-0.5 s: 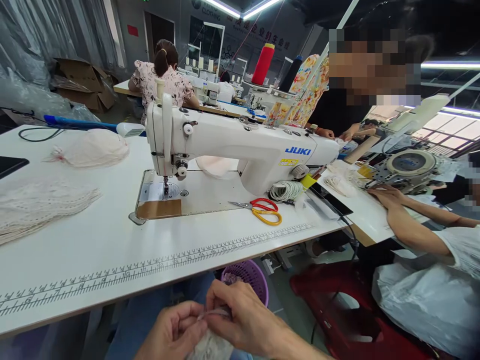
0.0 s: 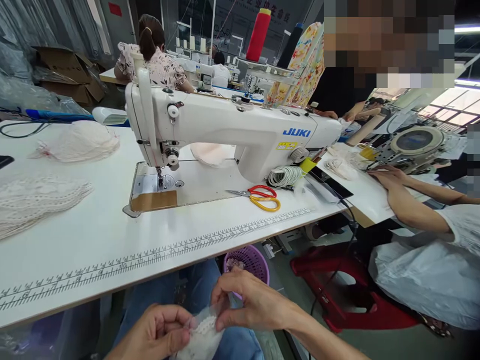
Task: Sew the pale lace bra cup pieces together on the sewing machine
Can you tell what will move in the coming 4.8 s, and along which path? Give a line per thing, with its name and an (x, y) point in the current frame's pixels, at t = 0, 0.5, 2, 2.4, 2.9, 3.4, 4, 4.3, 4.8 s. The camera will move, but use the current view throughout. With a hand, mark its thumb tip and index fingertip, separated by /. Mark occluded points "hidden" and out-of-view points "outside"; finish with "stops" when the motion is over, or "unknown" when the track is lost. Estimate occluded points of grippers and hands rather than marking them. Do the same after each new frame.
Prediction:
sewn pale lace bra cup: (201, 338) (181, 353) outside (152, 323) (158, 353) outside outside outside outside
left hand: (192, 332)/(197, 335) outside/(173, 359) (155, 355)/outside (145, 312)/(143, 327) outside outside (158, 354)/outside outside outside
right hand: (214, 340)/(211, 308) outside/(196, 344) (192, 334)/(190, 327) (155, 341)/(144, 338) (165, 355)/(169, 343) (167, 350)/(168, 353) outside (164, 357)/(170, 356) outside/(166, 358)

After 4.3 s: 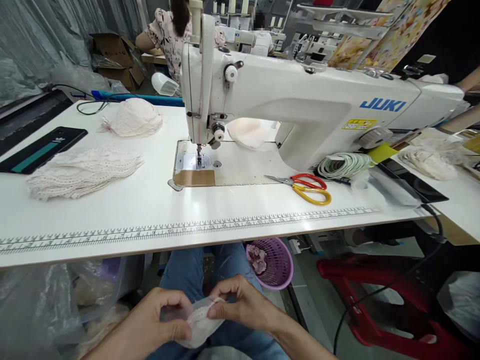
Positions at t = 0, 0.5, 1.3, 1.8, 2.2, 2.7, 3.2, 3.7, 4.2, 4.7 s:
sewn pale lace bra cup: (199, 322) (199, 325) (209, 322) (204, 326) (211, 321) (209, 321) (205, 326) (203, 324) (206, 319) (203, 326)
left hand: (197, 324)/(191, 331) (193, 315)/(189, 331) (187, 347)/(197, 336) (181, 337)/(197, 334) (196, 342)/(201, 327) (198, 345)/(199, 330) (196, 336)/(200, 332) (185, 343)/(198, 331) (193, 346)/(202, 332) (194, 332)/(197, 338)
right hand: (205, 316)/(208, 316) (207, 322)/(205, 317) (220, 307)/(219, 306) (221, 307)/(220, 307) (223, 310)/(222, 309) (222, 309)/(221, 307) (222, 306)/(222, 305) (222, 308)/(221, 306) (215, 311)/(216, 307) (218, 323)/(216, 311)

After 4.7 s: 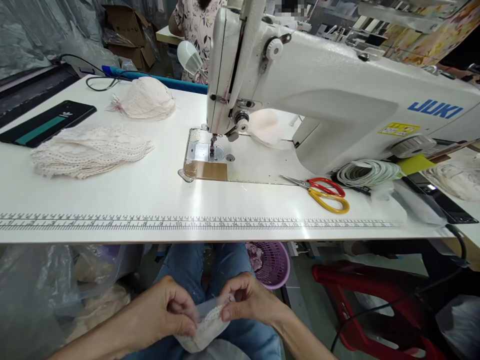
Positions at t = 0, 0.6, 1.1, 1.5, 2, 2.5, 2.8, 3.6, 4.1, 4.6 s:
sewn pale lace bra cup: (205, 325) (204, 318) (201, 327) (199, 328) (200, 334) (203, 337) (204, 336) (194, 335) stops
left hand: (197, 331)/(199, 336) (195, 333)/(195, 329) (199, 333)/(191, 336) (194, 334)/(183, 337) (201, 340)/(198, 340) (199, 335)/(196, 343) (198, 336)/(195, 346) (187, 345)/(196, 334) (182, 348)/(192, 340) (178, 354)/(186, 340)
right hand: (223, 325)/(219, 310) (211, 321)/(211, 314) (213, 336)/(213, 320) (213, 345)/(212, 322) (205, 349)/(206, 332) (209, 349)/(211, 337) (210, 337)/(210, 333) (198, 347)/(202, 334) (193, 351)/(200, 334) (197, 342)/(205, 331)

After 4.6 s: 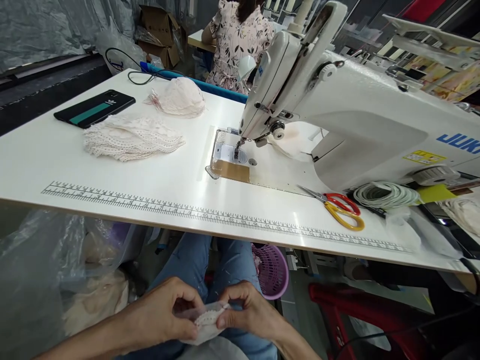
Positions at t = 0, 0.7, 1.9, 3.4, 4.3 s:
sewn pale lace bra cup: (206, 323) (203, 323) (205, 322) (141, 179) (178, 97)
left hand: (194, 337)/(201, 326) (202, 330)/(199, 329) (205, 325)/(203, 330) (56, 133)/(106, 130) (163, 116)/(170, 114)
right hand: (214, 328)/(217, 321) (212, 337)/(212, 323) (216, 332)/(214, 320) (143, 99)/(166, 124) (181, 98)/(179, 104)

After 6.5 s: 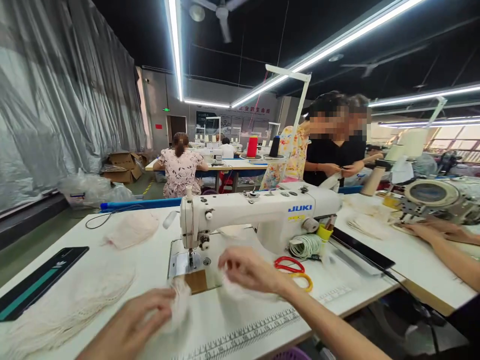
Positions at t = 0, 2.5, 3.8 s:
pale lace cup panel: (179, 302) hidden (170, 291)
sheer white mesh piece: hidden (281, 268) outside
left hand: (168, 315)/(169, 325) (245, 240)/(248, 235) outside
right hand: (230, 278)/(223, 266) (324, 262)/(309, 262) outside

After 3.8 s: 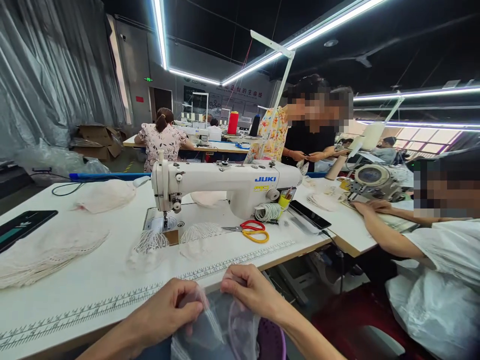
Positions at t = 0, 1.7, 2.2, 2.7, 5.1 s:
sheer white mesh piece: (215, 326) (291, 227) stops
pale mesh cup lining: hidden (213, 203) (227, 223) (209, 301) (212, 248)
right hand: (220, 282)/(228, 294) (209, 197)/(206, 193) (246, 219)/(234, 219) (227, 315)/(222, 299) (232, 232)/(234, 226)

